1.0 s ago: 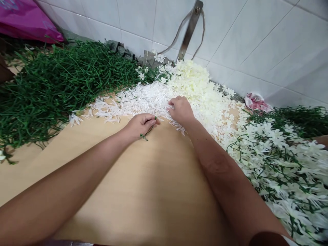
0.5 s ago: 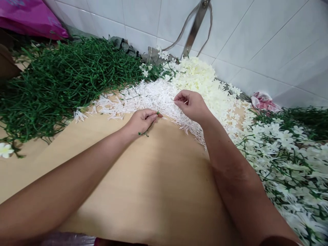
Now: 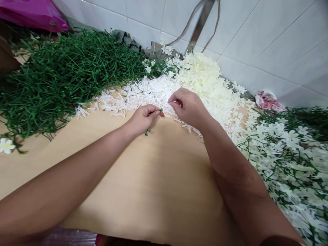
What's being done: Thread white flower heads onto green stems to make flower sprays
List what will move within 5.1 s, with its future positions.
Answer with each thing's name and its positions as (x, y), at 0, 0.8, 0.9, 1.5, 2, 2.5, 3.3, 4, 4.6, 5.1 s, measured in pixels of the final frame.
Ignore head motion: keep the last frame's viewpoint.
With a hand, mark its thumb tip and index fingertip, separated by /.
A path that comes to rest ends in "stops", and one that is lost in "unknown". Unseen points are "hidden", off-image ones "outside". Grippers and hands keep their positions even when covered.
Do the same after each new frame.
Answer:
green branched stem: (148, 131) (148, 136) (149, 136) (149, 136) (149, 136) (149, 136) (149, 137) (148, 137) (149, 139) (159, 138)
small white flower stamen piece: (175, 102) (195, 95) (192, 95) (162, 108) (166, 107) (160, 106) (162, 111) (160, 109) (156, 116) (167, 110)
left hand: (160, 112)/(164, 116) (165, 116)/(166, 120) (162, 112)/(164, 112) (167, 113)/(158, 112) (160, 111)/(154, 112) (159, 109)/(153, 112) (162, 113)/(160, 115) (154, 107)/(153, 108) (150, 123)/(147, 123) (163, 126)/(153, 125)
right hand: (173, 103)/(171, 106) (192, 95)/(191, 97) (189, 94)/(188, 95) (165, 106)/(164, 109) (166, 106)/(164, 109) (163, 106)/(161, 108) (162, 108)/(164, 109) (156, 111)/(162, 107) (152, 116)/(159, 115) (164, 106)/(170, 105)

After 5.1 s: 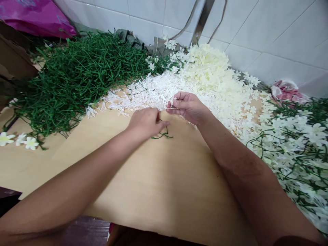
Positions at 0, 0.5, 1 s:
green branched stem: (164, 135) (165, 127) (157, 124)
left hand: (167, 122)/(157, 122) (158, 128)/(159, 128) (163, 117)/(164, 113)

